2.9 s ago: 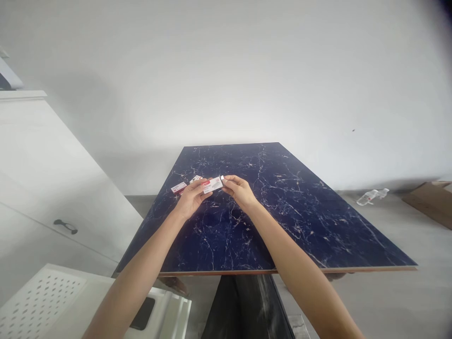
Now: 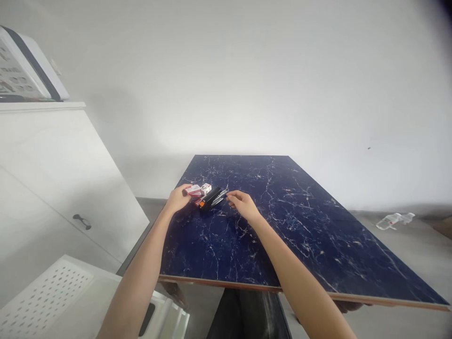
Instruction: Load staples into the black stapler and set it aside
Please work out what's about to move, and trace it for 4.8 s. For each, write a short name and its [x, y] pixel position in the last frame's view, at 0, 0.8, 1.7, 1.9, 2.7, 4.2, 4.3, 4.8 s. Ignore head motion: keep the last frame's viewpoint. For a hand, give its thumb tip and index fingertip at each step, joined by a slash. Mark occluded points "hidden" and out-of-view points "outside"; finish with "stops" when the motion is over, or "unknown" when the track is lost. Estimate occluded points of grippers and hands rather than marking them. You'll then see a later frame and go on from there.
black stapler with orange button: [212, 198] [218, 200] [240, 217] stops
red and white staple box: [193, 189] [204, 197] [232, 209] [234, 209] [239, 206] [235, 196] stops
red and white staple box: hidden hidden hidden hidden [219, 213] [233, 208] stops
small white printed box: [206, 188] [206, 188] [242, 201] [246, 204] [243, 201] [254, 202] stops
left hand: [192, 196]/[194, 187] [201, 201]/[203, 190] [234, 201]/[242, 195] [237, 202]/[241, 198] [231, 213]/[233, 208] [228, 194]/[231, 190] stops
right hand: [229, 196]/[226, 196] [233, 198]/[231, 194] [252, 216]/[250, 212] [262, 221]/[257, 211] [257, 204]/[249, 197] [253, 197]/[251, 194] [251, 200]/[248, 197] [255, 198]/[252, 200]

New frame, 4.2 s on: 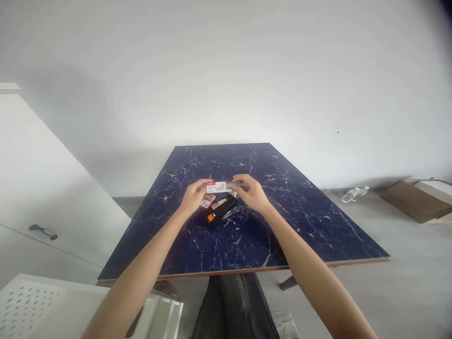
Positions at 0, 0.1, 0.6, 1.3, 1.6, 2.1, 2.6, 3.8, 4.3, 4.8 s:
strip of metal staples: hidden hidden hidden [233, 186] [249, 184] hidden hidden hidden hidden [254, 202]
left hand: [208, 185]/[212, 181] [209, 185]/[213, 182] [210, 187]/[214, 184] [213, 190]/[216, 187] [211, 189]/[212, 184] [215, 190]/[218, 185] [217, 194]/[220, 184] [210, 206]/[212, 202] stops
right hand: [234, 187]/[232, 183] [232, 190]/[229, 187] [235, 187]/[233, 189] [238, 186]/[236, 184] [250, 179]/[250, 177] [234, 186]/[231, 188] [233, 190]/[233, 191] [236, 193]/[235, 189] [239, 211]/[234, 205] [254, 203]/[252, 199]

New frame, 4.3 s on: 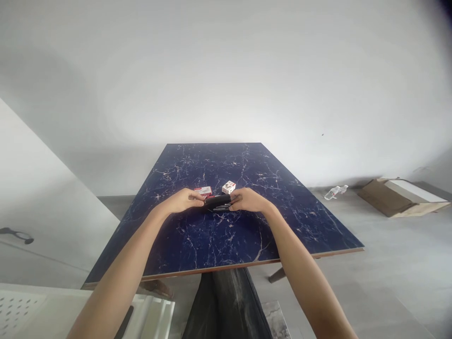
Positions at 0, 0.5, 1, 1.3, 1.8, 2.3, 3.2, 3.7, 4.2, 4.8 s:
strip of metal staples: hidden [247, 200] [243, 192] [243, 186] [237, 201] [234, 202] [233, 204] hidden hidden hidden
left hand: [204, 203]/[205, 202] [204, 202]/[204, 203] [199, 191]/[200, 193] [193, 186]/[195, 176] [195, 188]/[197, 179] [197, 189]/[199, 181] [198, 190]/[200, 180] [201, 196]/[205, 188] [206, 214]/[210, 199] [206, 198]/[209, 189]
right hand: [233, 209]/[228, 203] [247, 201]/[245, 197] [242, 196]/[239, 191] [242, 190]/[240, 184] [239, 202]/[236, 200] [237, 204]/[234, 202] [236, 205]/[234, 203] [239, 203]/[239, 203] [235, 208]/[240, 209] [240, 193]/[238, 188]

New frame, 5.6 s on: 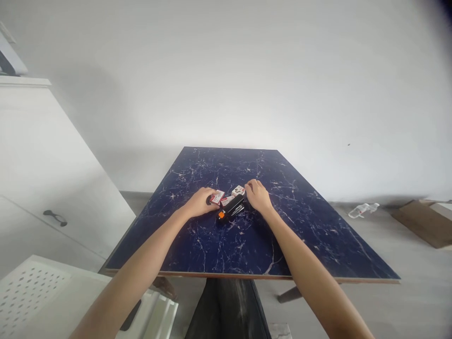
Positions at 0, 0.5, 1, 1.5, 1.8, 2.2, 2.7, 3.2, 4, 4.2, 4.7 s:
red and white staple box: [217, 197] [220, 201] [216, 201] [221, 203] [219, 205] [222, 208] [225, 214] stops
red and white staple box: [215, 202] [218, 207] [216, 206] [219, 207] [218, 209] [220, 212] [224, 219] [227, 221] stops
red and white staple box: [227, 201] [227, 201] [227, 199] [228, 192] [222, 201] [224, 205] [225, 210] [227, 211] stops
small white printed box: [239, 191] [237, 191] [237, 189] [237, 189] [237, 189] [236, 190] [237, 191] [236, 190] [223, 197] [226, 196] [229, 199]
left hand: [219, 207]/[220, 195] [222, 213]/[223, 194] [220, 211]/[218, 187] [222, 215]/[223, 185] [219, 215]/[225, 188] [222, 222]/[231, 197] [226, 229]/[231, 205] [224, 230]/[230, 195] [214, 203]/[219, 193] [221, 205]/[229, 196] [228, 209]/[232, 198]
right hand: [248, 186]/[246, 188] [241, 187]/[241, 198] [234, 191]/[230, 194] [235, 189]/[233, 187] [226, 195]/[226, 199] [239, 191]/[235, 197] [245, 188]/[242, 188] [233, 192]/[236, 185] [238, 181]/[228, 189] [240, 182]/[231, 190] [236, 185]/[231, 196]

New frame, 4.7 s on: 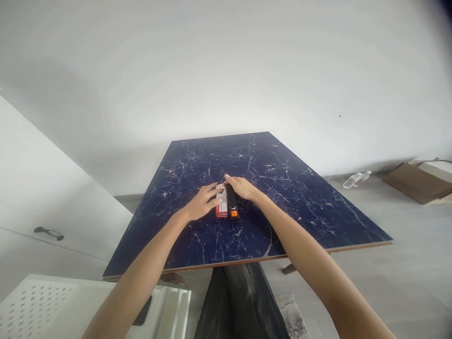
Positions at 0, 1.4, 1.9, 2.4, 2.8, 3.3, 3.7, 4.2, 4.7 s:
black stapler with orange button: [232, 202] [231, 201] [232, 202] [231, 201] [233, 200] [235, 202] [278, 184] [306, 170] [308, 170]
red and white staple box: [222, 207] [219, 207] [220, 208] [219, 208] [225, 208] [236, 210] [295, 186] [337, 166] [374, 189]
red and white staple box: [222, 215] [219, 212] [222, 217] [223, 217] [224, 215] [225, 216] [270, 196] [299, 180] [300, 184]
red and white staple box: [222, 203] [219, 203] [219, 204] [218, 206] [225, 205] [236, 207] [296, 183] [340, 163] [381, 182]
small white printed box: [220, 189] [219, 192] [219, 191] [219, 192] [221, 191] [225, 192] [268, 176] [298, 164] [293, 166]
left hand: [220, 200]/[224, 188] [225, 219]/[225, 187] [221, 223]/[223, 186] [222, 222]/[217, 189] [222, 218]/[223, 196] [226, 221]/[224, 180] [269, 202]/[265, 167] [298, 182]/[290, 160] [221, 177]/[218, 171]
right hand: [226, 174]/[224, 186] [233, 181]/[233, 194] [233, 181]/[233, 192] [238, 198]/[235, 193] [232, 218]/[232, 194] [237, 221]/[238, 191] [279, 202]/[280, 176] [306, 183]/[315, 162] [251, 189]/[250, 172]

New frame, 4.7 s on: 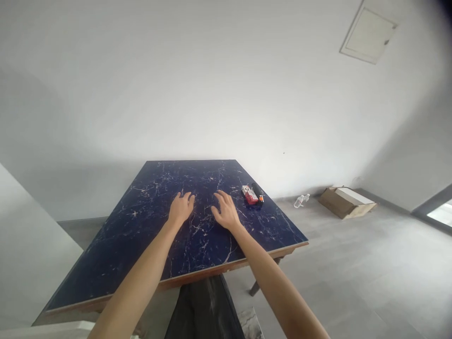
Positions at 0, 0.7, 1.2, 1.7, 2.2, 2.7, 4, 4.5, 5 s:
black stapler with orange button: [258, 194] [258, 194] [258, 194] [258, 194] [258, 194] [244, 191] [171, 205] [170, 204] [169, 209]
small white printed box: [246, 189] [246, 189] [246, 189] [246, 189] [246, 189] [246, 189] hidden [160, 198] [161, 200]
left hand: [194, 197]/[191, 192] [204, 210]/[204, 199] [203, 206]/[202, 196] [203, 205]/[202, 196] [182, 194]/[183, 190] [164, 197]/[162, 186] [159, 200]/[161, 198] [161, 205]/[155, 196] [161, 206]/[161, 200]
right hand: [217, 207]/[217, 193] [205, 207]/[202, 197] [206, 206]/[204, 196] [203, 207]/[204, 197] [258, 193]/[266, 187] [247, 192]/[250, 190] [194, 185]/[199, 181] [169, 182]/[163, 195] [175, 196]/[174, 194]

